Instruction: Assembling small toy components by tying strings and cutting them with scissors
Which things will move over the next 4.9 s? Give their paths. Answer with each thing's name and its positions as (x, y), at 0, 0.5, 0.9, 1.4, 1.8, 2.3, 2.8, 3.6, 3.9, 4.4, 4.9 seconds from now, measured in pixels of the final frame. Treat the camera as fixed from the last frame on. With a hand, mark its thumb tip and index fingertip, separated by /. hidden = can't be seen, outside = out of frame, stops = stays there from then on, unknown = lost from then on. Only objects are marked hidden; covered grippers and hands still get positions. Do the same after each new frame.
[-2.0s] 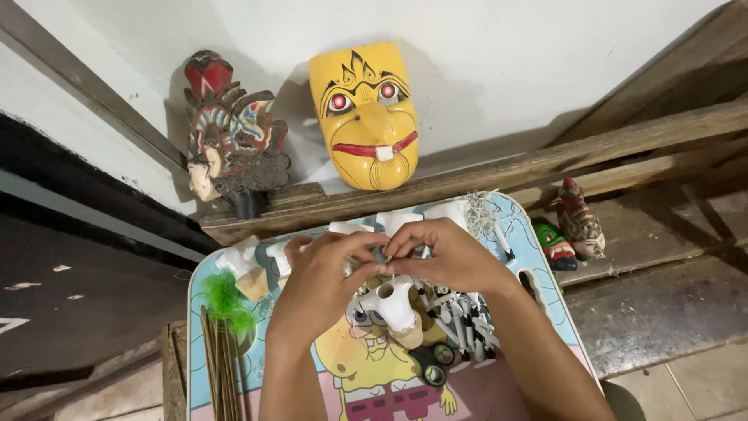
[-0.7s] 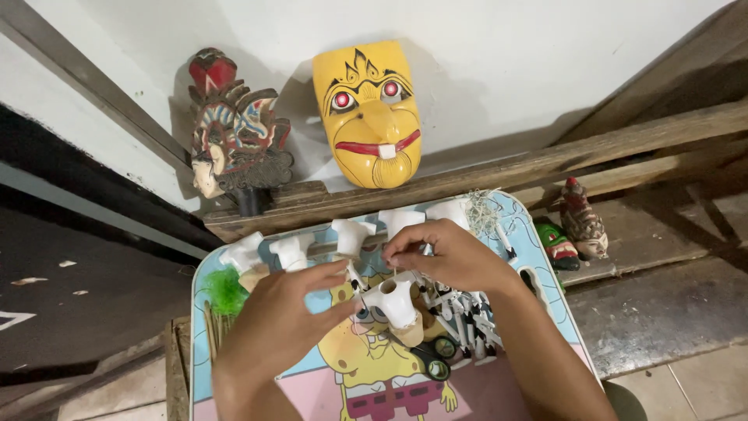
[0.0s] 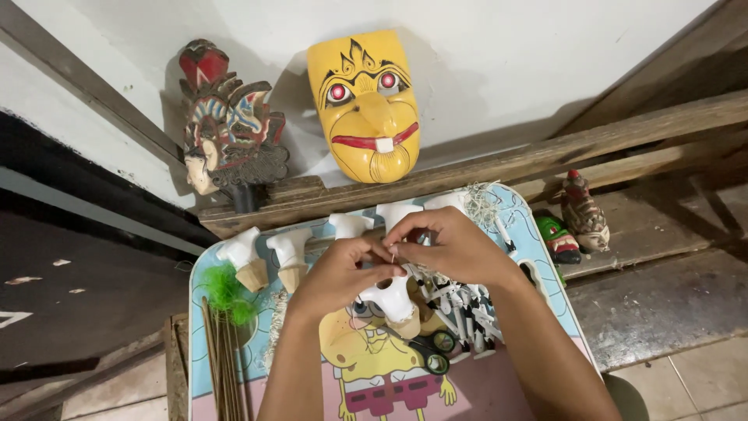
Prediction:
left hand: (397, 274)/(397, 267) (396, 261)/(386, 254) (386, 260)/(386, 255) (380, 260)/(386, 255) (384, 262)/(387, 256) (388, 265)/(391, 259) (387, 269)/(392, 264) (389, 265)/(389, 257) (384, 262)/(389, 259) (386, 261)/(389, 260) (396, 272)/(392, 263)
right hand: (395, 246)/(385, 244) (406, 243)/(400, 236) (396, 250)/(399, 239) (388, 264)/(389, 255) (393, 262)/(391, 254) (395, 262)/(396, 256) (394, 262)/(391, 256) (397, 261)/(392, 257) (397, 263)/(394, 254) (397, 263)/(391, 260) (403, 259)/(397, 256)

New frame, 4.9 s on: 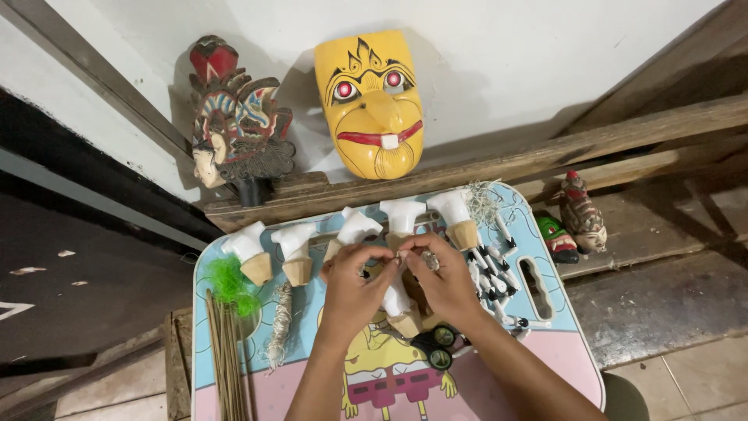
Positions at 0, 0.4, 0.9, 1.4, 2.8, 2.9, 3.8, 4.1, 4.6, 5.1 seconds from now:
left hand: (398, 266)/(394, 256) (394, 262)/(392, 255) (396, 261)/(394, 254) (397, 259)/(395, 252) (396, 262)/(397, 257) (400, 262)/(399, 257) (395, 262)/(396, 261) (401, 264)/(402, 264) (408, 268)/(409, 266) (401, 266)/(403, 261)
right hand: (407, 252)/(401, 249) (406, 251)/(400, 249) (406, 249)/(400, 247) (408, 252)/(402, 247) (413, 251)/(408, 251) (415, 251)/(409, 250) (405, 265)/(404, 262) (408, 268)/(411, 266) (417, 273)/(421, 271) (416, 268)/(417, 260)

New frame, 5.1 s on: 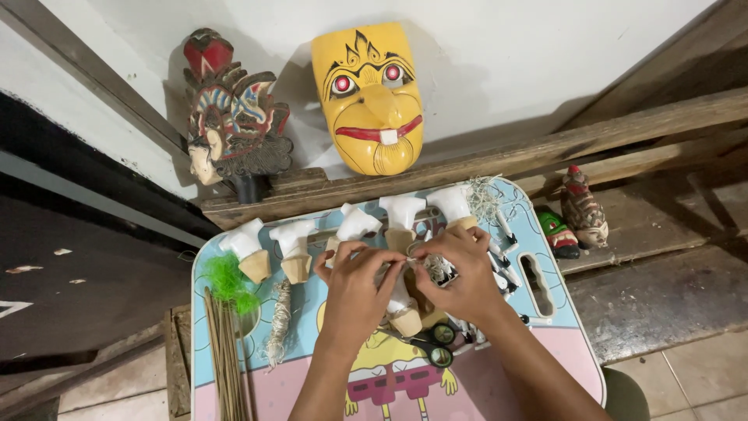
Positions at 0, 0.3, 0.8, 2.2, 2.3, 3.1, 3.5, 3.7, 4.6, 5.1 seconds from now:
white and wood puppet torso with string: (402, 305) (401, 307) (398, 301) (400, 307) (400, 306) (401, 310) (402, 312) (403, 316) (398, 323) (396, 324)
tangled bundle of white string: (438, 269) (438, 269) (424, 263) (416, 269) (415, 271) (435, 268) (440, 273) stops
left hand: (399, 264)/(401, 259) (398, 264)/(399, 258) (403, 295)/(387, 252) (407, 278)/(397, 265) (407, 279)/(394, 271) (401, 285)/(397, 276) (404, 284)/(399, 279) (410, 282)/(404, 284) (402, 286)/(409, 269) (396, 285)/(405, 280)
right hand: (414, 266)/(415, 258) (416, 260)/(413, 256) (426, 271)/(409, 250) (424, 270)/(414, 261) (425, 278)/(406, 250) (425, 267)/(418, 269) (446, 250)/(436, 256) (443, 245)/(435, 254) (443, 244)/(443, 248) (442, 245)/(443, 242)

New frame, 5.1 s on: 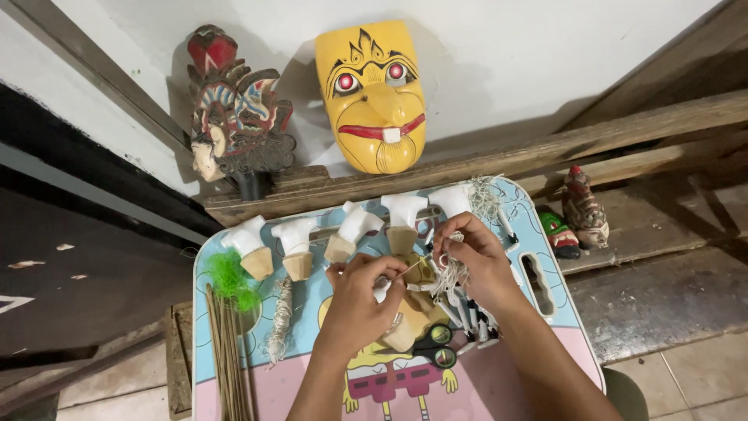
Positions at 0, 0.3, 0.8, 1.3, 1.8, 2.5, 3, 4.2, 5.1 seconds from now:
black-handled scissors: (430, 346) (430, 346) (430, 346) (427, 348) (456, 346) (446, 297) (423, 277) (428, 265) (426, 267)
tangled bundle of white string: (450, 270) (453, 265) (450, 254) (441, 253) stops
left hand: (400, 282)/(408, 278) (405, 274)/(407, 271) (402, 267)/(405, 265) (404, 265)/(406, 266) (404, 267)/(405, 265) (396, 262)/(397, 262) (393, 263)/(394, 268) stops
right hand: (446, 243)/(446, 240) (453, 241)/(457, 240) (442, 247)/(429, 239) (447, 323)/(437, 333) (467, 353)/(452, 356) (448, 300)/(448, 331) (438, 290)/(406, 284) (458, 258)/(412, 286) (452, 259)/(410, 284)

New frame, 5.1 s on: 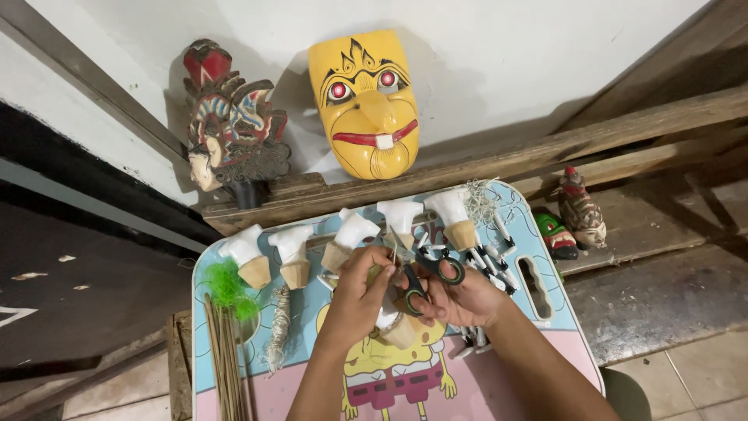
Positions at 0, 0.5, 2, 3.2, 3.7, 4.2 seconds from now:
black-handled scissors: (420, 271) (440, 304) (431, 352) stops
tangled bundle of white string: (432, 257) (432, 257) (428, 260) (471, 249) stops
right hand: (445, 263)/(405, 288) (456, 333)/(434, 322) (443, 260)/(434, 243) (416, 268)/(412, 265) (429, 258)/(421, 262) (426, 272)/(423, 270)

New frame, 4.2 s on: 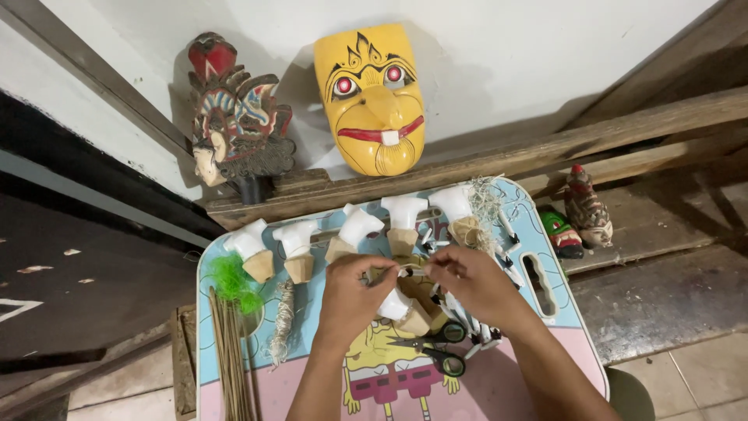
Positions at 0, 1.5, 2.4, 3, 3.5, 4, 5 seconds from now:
right hand: (432, 268)/(429, 267) (406, 267)/(408, 265) (409, 266)/(405, 264) (409, 271)/(403, 278) (410, 267)/(399, 269) (409, 269)/(405, 263) (409, 268)/(405, 264)

